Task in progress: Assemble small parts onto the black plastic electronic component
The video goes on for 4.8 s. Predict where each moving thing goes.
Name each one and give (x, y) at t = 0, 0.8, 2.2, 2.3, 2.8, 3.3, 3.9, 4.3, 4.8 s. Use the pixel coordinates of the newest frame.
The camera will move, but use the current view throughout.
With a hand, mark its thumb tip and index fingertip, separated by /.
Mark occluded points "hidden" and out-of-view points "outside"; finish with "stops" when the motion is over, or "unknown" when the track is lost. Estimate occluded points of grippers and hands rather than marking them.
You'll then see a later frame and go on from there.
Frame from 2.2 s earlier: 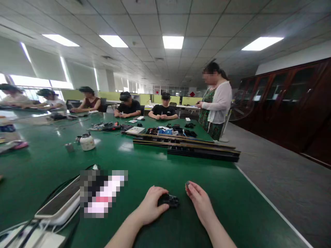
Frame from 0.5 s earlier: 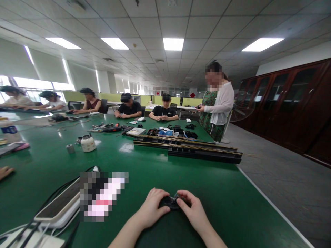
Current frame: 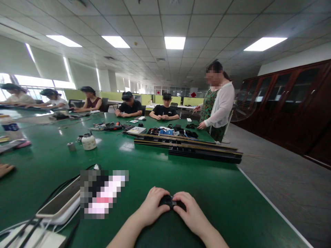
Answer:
right hand: (175, 208)/(172, 204) (189, 188)/(187, 185) stops

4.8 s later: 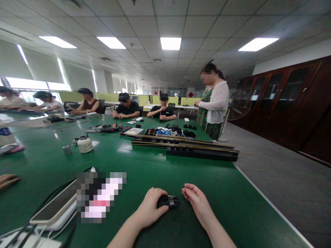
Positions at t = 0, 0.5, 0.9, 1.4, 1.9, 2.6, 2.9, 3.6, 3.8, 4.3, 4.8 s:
right hand: (186, 188)/(185, 185) (186, 188)/(184, 186) (186, 188)/(185, 186) (186, 188)/(185, 186) (186, 188)/(185, 186) (186, 188)/(185, 186) (186, 188)/(185, 186) (185, 188)/(184, 186) (185, 188)/(184, 186) (177, 197)/(175, 195) (173, 210)/(170, 203)

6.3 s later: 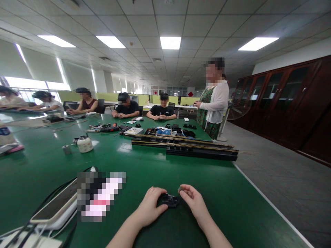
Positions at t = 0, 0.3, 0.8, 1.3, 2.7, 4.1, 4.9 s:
small gray metal part: (179, 189) (181, 188) (184, 185) (185, 185) stops
right hand: (180, 191)/(180, 187) (182, 189)/(181, 184) (186, 187)/(183, 182) (187, 186)/(185, 183) stops

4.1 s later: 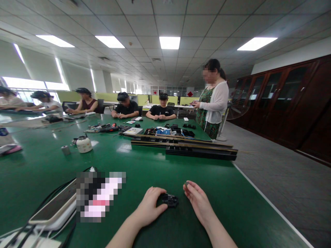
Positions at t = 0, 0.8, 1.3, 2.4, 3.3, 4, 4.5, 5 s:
small gray metal part: (186, 184) (186, 184) (184, 185) (172, 199) stops
right hand: (188, 185)/(187, 182) (187, 185)/(186, 182) (185, 187)/(185, 182) (172, 205)/(170, 199) (178, 191)/(175, 191) stops

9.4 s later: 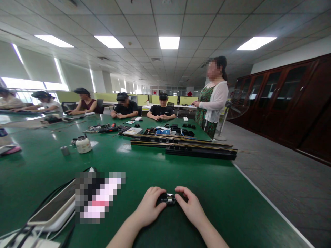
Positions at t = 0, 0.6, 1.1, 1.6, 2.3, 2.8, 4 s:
small gray metal part: (170, 199) (170, 201) (171, 201) (171, 199) (177, 190) (183, 185) (185, 183)
right hand: (177, 195)/(175, 191) (173, 208)/(171, 201) (172, 208)/(170, 202) (173, 206)/(172, 201) (177, 193)/(178, 189) (184, 187)/(183, 182) (187, 185)/(186, 181)

